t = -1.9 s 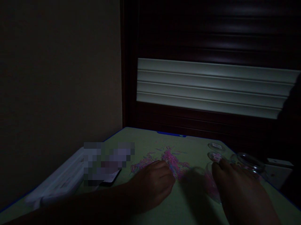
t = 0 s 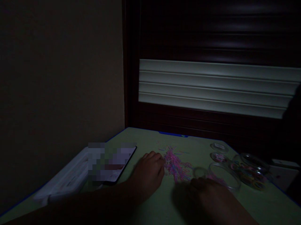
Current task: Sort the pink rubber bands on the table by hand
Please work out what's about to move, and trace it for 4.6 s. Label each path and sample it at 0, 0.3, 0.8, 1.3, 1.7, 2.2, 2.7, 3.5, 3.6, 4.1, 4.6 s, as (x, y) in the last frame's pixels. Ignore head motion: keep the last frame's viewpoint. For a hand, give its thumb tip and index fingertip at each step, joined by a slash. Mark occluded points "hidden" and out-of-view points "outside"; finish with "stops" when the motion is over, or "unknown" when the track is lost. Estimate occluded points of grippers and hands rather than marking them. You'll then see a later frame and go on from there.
left hand: (162, 166)/(165, 169) (164, 168)/(166, 170) (165, 168)/(167, 170) (168, 170)/(167, 170) (167, 170)/(165, 170) (167, 170)/(165, 170) (165, 168)/(166, 169) (167, 167)/(167, 169) (167, 167)/(168, 169) (168, 167)/(170, 170) (172, 175)/(175, 179)
right hand: (199, 195)/(188, 198) (199, 195)/(191, 201) (198, 193)/(191, 201) (197, 195)/(190, 201) (196, 197)/(189, 200) (196, 196)/(190, 201) (196, 198)/(189, 201) (198, 197)/(189, 199) (199, 195)/(189, 198) (198, 194)/(191, 198) (198, 188)/(189, 192)

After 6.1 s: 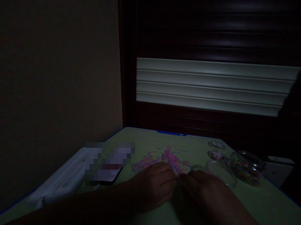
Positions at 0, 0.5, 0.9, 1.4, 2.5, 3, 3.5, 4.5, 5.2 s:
pink rubber band: (178, 176) (180, 178) (180, 177) (187, 172) hidden hidden hidden hidden hidden
left hand: (174, 189)/(173, 192) (175, 189)/(172, 192) (175, 189)/(176, 192) (174, 188)/(178, 188) (174, 187)/(178, 187) (172, 180)/(175, 183) (168, 176)/(169, 179) (161, 176)/(164, 176) (162, 177)/(164, 180)
right hand: (194, 189)/(184, 190) (197, 187)/(187, 191) (196, 186)/(187, 189) (207, 179)/(194, 180) (226, 176)/(213, 172) (223, 176)/(210, 172) (183, 193)/(183, 199) (187, 198)/(185, 203) (187, 202)/(186, 205)

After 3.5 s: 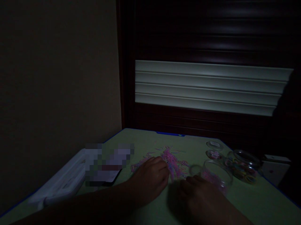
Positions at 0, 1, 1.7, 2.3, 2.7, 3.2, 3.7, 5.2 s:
pink rubber band: hidden hidden hidden hidden hidden (172, 177) (177, 182) (180, 175)
left hand: (167, 176)/(168, 179) (161, 176)/(163, 176) (161, 177)/(163, 180) (161, 177)/(161, 179) (165, 176)/(164, 181) (171, 177)/(172, 182) (173, 188)/(173, 193) (173, 186)/(174, 189)
right hand: (182, 193)/(182, 198) (186, 198)/(184, 202) (186, 201)/(185, 204) (184, 199)/(184, 203) (184, 198)/(183, 202) (190, 188)/(185, 190) (190, 191)/(184, 197) (196, 183)/(191, 189)

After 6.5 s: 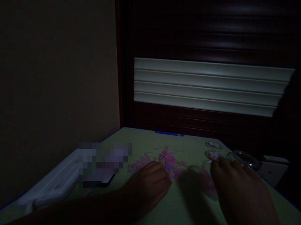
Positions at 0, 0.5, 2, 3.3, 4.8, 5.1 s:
pink rubber band: hidden hidden hidden (165, 170) (177, 179) (189, 168)
left hand: (169, 185)/(171, 189) (169, 185)/(170, 189) (163, 177)/(164, 179) (163, 172)/(165, 175) (171, 186)/(171, 191) (170, 184)/(172, 188)
right hand: (229, 177)/(215, 173) (225, 177)/(211, 172) (188, 199)/(183, 202) (188, 196)/(182, 198) (194, 190)/(184, 194) (207, 181)/(192, 178)

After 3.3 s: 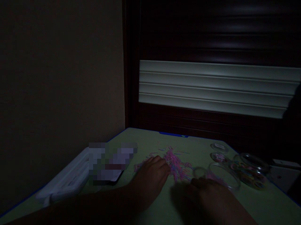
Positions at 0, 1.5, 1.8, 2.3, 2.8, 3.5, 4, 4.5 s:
pink rubber band: (170, 170) (183, 180) (194, 169) hidden hidden hidden hidden hidden
left hand: (168, 172)/(170, 176) (177, 187)/(176, 191) (176, 185)/(177, 188) (175, 185)/(178, 187) (175, 185)/(178, 188) (173, 182)/(175, 185) (171, 178)/(171, 181) (160, 171)/(163, 173)
right hand: (194, 197)/(187, 199) (199, 191)/(189, 195) (213, 183)/(198, 179) (230, 177)/(217, 171) (232, 178)/(217, 171) (197, 191)/(188, 195) (199, 193)/(188, 196) (198, 195)/(188, 198)

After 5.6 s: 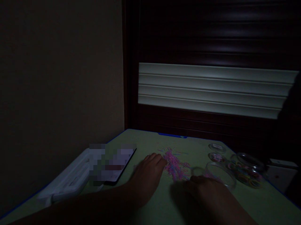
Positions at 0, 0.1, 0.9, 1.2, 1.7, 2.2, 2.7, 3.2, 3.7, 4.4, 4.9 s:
pink rubber band: hidden hidden hidden (171, 172) (182, 178) (181, 180) (184, 180) (183, 180) (188, 173) hidden hidden
left hand: (163, 167)/(167, 169) (163, 167)/(167, 168) (165, 171)/(172, 172) (167, 174)/(173, 176) (176, 185)/(180, 183) (177, 188)/(181, 185) (177, 189)/(181, 186) (177, 189)/(181, 187) (176, 186)/(179, 185) (175, 184)/(178, 185) (174, 185)/(177, 186)
right hand: (197, 195)/(187, 196) (197, 194)/(187, 196) (195, 195)/(188, 199) (196, 191)/(187, 194) (196, 187)/(187, 191) (197, 190)/(187, 192) (200, 189)/(188, 192) (201, 191)/(189, 194) (211, 184)/(194, 182) (230, 176)/(217, 171) (231, 178)/(217, 173)

